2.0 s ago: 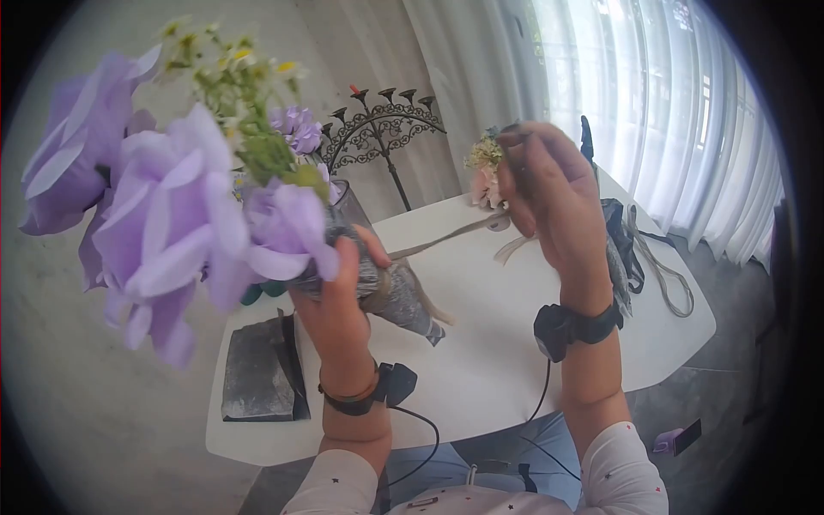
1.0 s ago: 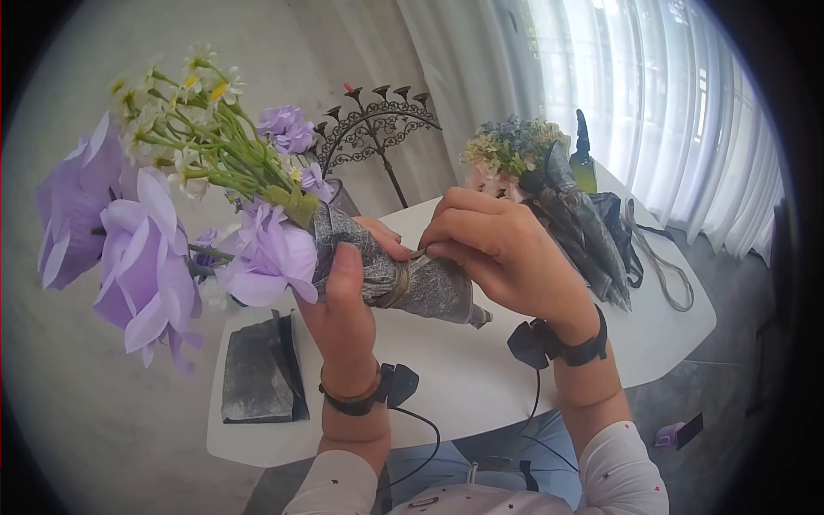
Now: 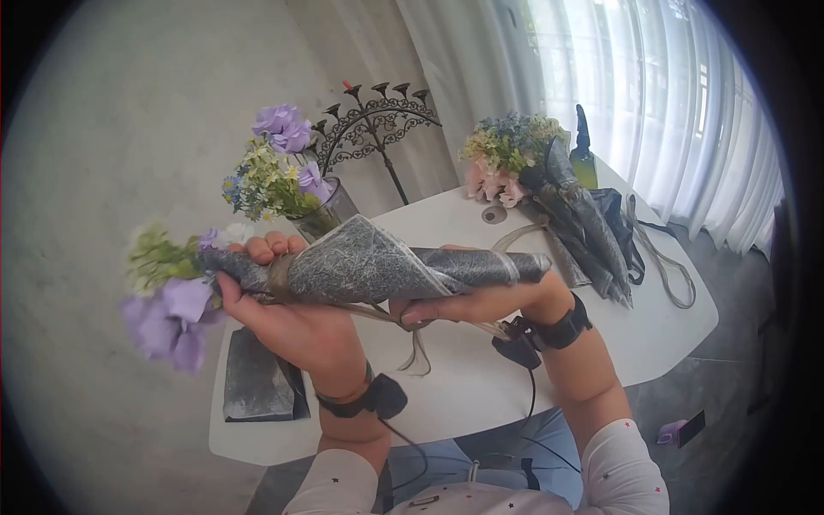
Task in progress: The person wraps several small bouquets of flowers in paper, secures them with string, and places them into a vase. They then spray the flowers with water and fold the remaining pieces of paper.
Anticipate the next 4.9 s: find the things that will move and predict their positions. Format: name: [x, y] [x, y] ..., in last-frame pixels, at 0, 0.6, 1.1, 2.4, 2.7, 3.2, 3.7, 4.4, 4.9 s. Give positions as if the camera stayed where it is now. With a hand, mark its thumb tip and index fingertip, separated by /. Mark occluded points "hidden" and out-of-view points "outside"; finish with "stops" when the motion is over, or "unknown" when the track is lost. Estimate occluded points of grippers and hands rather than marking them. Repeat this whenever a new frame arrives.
purple rose stem: [170, 324] [152, 368] [142, 236] [148, 392] [146, 330] [137, 383] [138, 375] [137, 330] [181, 189]
white daisy sprig: [161, 255] [122, 300] [214, 112] [104, 323] [133, 192] [82, 333] [108, 318] [122, 264] [223, 105]
gray wrapping paper sheet: [360, 268] [344, 265] [365, 289] [332, 268] [344, 268] [312, 285] [321, 299] [286, 314] [353, 291]
beige ribbon: [386, 317] [377, 214] [396, 262] [388, 330] [411, 308] [465, 210] [632, 135] [651, 257] [661, 261]
left hand: [214, 276]/[240, 246] [202, 302]/[226, 273] [309, 245]/[333, 234] [199, 318]/[225, 268] [295, 260]/[313, 227] [176, 334]/[190, 298] [181, 336]/[200, 297] [183, 297]/[209, 258] [285, 234]/[326, 220]
right hand: [414, 323]/[412, 315] [527, 155]/[515, 177] [440, 235]/[446, 233] [503, 181]/[478, 182] [390, 282]/[396, 247] [461, 218]/[457, 200] [645, 86]/[645, 81] [645, 231]/[649, 216] [371, 316]/[356, 274]

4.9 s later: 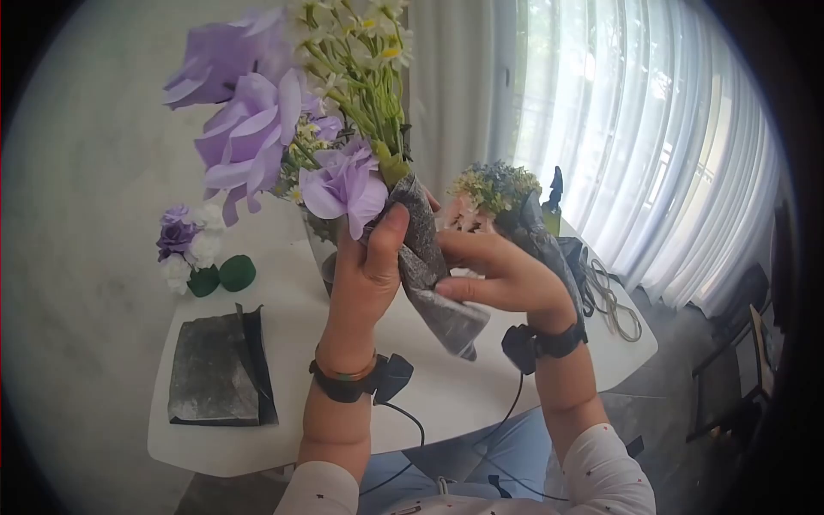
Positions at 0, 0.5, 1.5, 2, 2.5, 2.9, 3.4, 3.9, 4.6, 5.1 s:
purple rose stem: [264, 122] [383, 66] [467, 65] [416, 57] [501, 88] [499, 75] [572, 100] [653, 136] hidden hidden
white daisy sprig: [360, 64] [461, 51] [515, 80] [483, 64] [495, 74] [536, 90] [584, 121] [635, 159] hidden hidden
gray wrapping paper sheet: [429, 270] [429, 213] [428, 207] [425, 235] [423, 232] [409, 232] [442, 230] [399, 267] [191, 346] [218, 371]
left hand: [391, 203]/[412, 204] [420, 204]/[415, 196] [411, 205]/[407, 181] [394, 191]/[388, 176] [400, 197]/[395, 173] unknown
right hand: [440, 295]/[419, 260] [447, 212]/[439, 197] [483, 184]/[475, 175] [477, 193]/[482, 176] [498, 179]/[488, 179] [505, 179]/[509, 170] [541, 171]/[540, 164] [604, 172]/[593, 183] [599, 189]/[587, 176] [576, 173]/[557, 166]

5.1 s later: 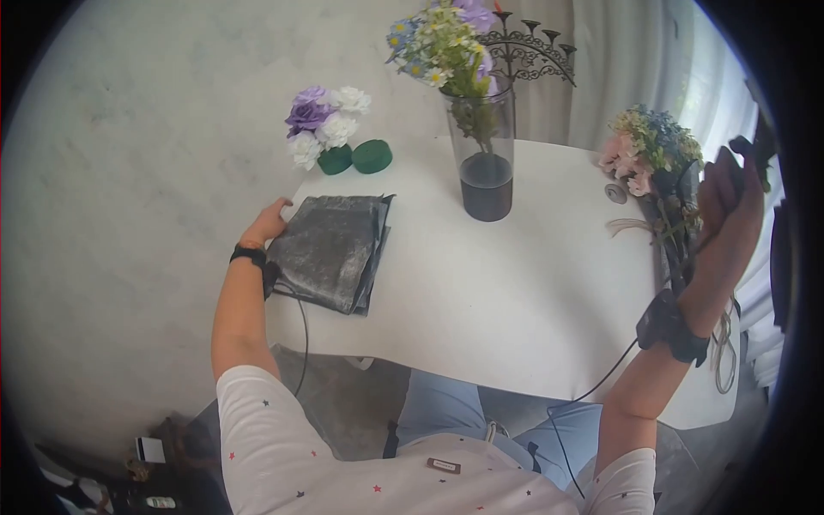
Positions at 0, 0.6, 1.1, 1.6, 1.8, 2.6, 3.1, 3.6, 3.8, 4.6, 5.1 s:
purple rose stem: hidden [683, 16] hidden hidden hidden [114, 83] [139, 71] [191, 45] [198, 42] hidden hidden
white daisy sprig: hidden [708, 86] hidden hidden hidden hidden [511, 11] outside [491, 31] stops
left hand: [285, 225]/[289, 205] [498, 167]/[497, 131] [674, 214]/[675, 191] [634, 163]/[634, 171] [596, 122]/[599, 136] [233, 139]/[284, 129] [242, 126]/[292, 122] [263, 113]/[315, 114] [265, 110]/[320, 114] [444, 97]/[470, 123] [580, 150]/[562, 146]
right hand: [750, 158]/[730, 139] [684, 129]/[667, 131] [716, 149]/[700, 132] [719, 147]/[711, 119] [764, 178]/[757, 146] outside [487, 85]/[507, 91] [496, 52]/[501, 48] [478, 76]/[482, 63] [597, 41]/[575, 19] unknown

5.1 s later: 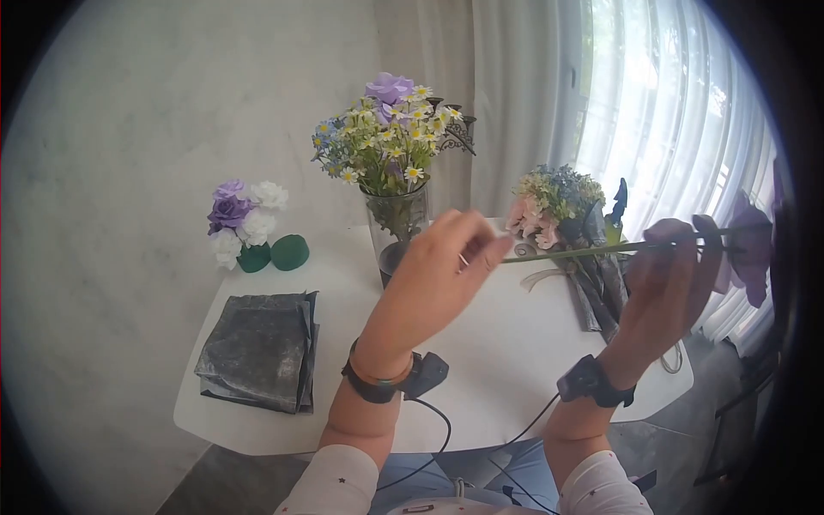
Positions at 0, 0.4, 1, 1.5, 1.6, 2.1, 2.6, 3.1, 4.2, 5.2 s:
purple rose stem: [740, 245] [760, 285] [765, 291] [715, 119] [670, 59] [389, 74] [374, 125] [381, 119] [451, 128] [451, 128]
white daisy sprig: [415, 133] [403, 133] [361, 132] [352, 130] [351, 133] [352, 133] [328, 140] [330, 134] [327, 130] [369, 140]
left hand: [504, 242]/[486, 240] [436, 191]/[354, 175] [386, 162]/[363, 145] [378, 162]/[355, 144] [377, 162]/[356, 145] [377, 161]/[352, 144] [378, 159]/[356, 142] [378, 158]/[345, 146] [379, 163]/[343, 143] [438, 226]/[373, 179]
right hand: [696, 246]/[693, 211] [749, 280]/[746, 255] [749, 287]/[748, 260] [618, 134]/[604, 124] [551, 85]/[543, 78] [396, 162]/[403, 155] [395, 183]/[399, 169] [400, 189]/[409, 162] [651, 250]/[638, 232] [696, 238]/[679, 235]

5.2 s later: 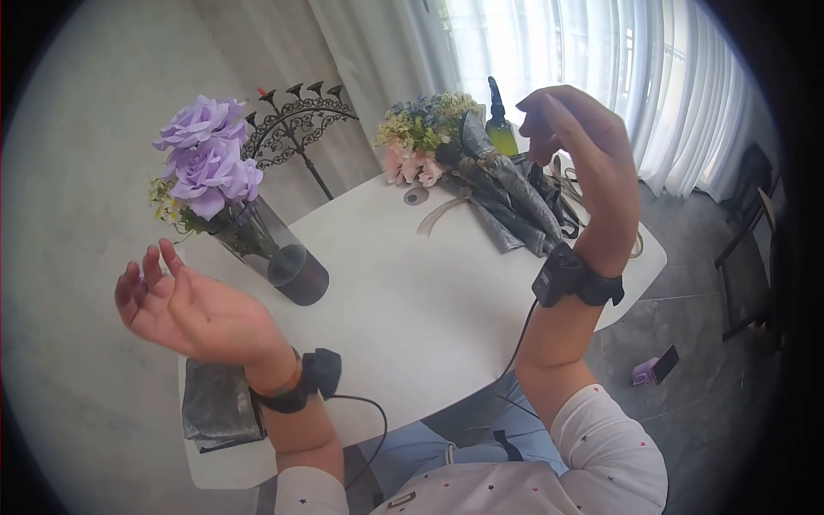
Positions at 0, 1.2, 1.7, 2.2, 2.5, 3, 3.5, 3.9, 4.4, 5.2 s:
wrapped pink and blue bouquet: [476, 161] [383, 58] [288, 141] [252, 186] [277, 190] [246, 206] [276, 211] [286, 216] [289, 211] [276, 214]
beige ribbon: hidden [410, 101] [316, 204] [311, 204] [347, 203] [311, 230] [338, 225] [338, 217] [347, 219] [324, 243]
left hand: [177, 276]/[125, 271] [208, 266]/[200, 222] [273, 193]/[303, 174] [275, 204]/[255, 180] [305, 209]/[264, 181] [274, 224]/[247, 193] [297, 225]/[251, 191] [317, 225]/[254, 186] [306, 229]/[276, 198] [280, 231]/[256, 191]
right hand: [547, 99]/[523, 108] [417, 106]/[423, 69] [326, 214]/[316, 161] [352, 196]/[357, 189] [387, 172]/[398, 167] [356, 198]/[363, 194] [363, 215]/[350, 207] [358, 213]/[345, 209] [382, 225]/[376, 202] [352, 258]/[339, 243]

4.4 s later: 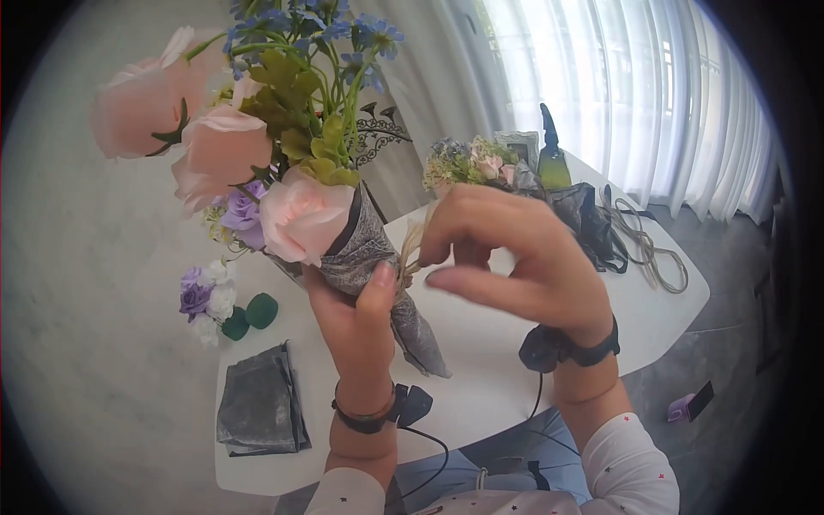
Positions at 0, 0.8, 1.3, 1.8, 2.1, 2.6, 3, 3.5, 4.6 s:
wrapped pink and blue bouquet: [350, 245] [337, 248] [346, 259] [245, 311] [237, 330] [253, 335] [243, 346] [232, 334] [211, 321]
beige ribbon: [408, 257] [386, 282] [350, 275] [316, 268] [289, 278] [307, 284] [271, 295] [232, 335] [473, 216]
left hand: [368, 266]/[338, 231] [344, 268]/[318, 223] [361, 265]/[312, 227] [284, 288]/[265, 252] [252, 330]/[250, 251] [260, 351]/[268, 263] [235, 366]/[249, 268] [199, 367]/[219, 290] [185, 331]/[207, 296]
right hand: [446, 272]/[441, 248] [413, 298]/[402, 284] [419, 336]/[416, 315] [382, 336]/[375, 302] [362, 329]/[358, 284] [366, 340]/[356, 306] [370, 357]/[346, 332] [383, 271]/[371, 258] [561, 106]/[539, 98]

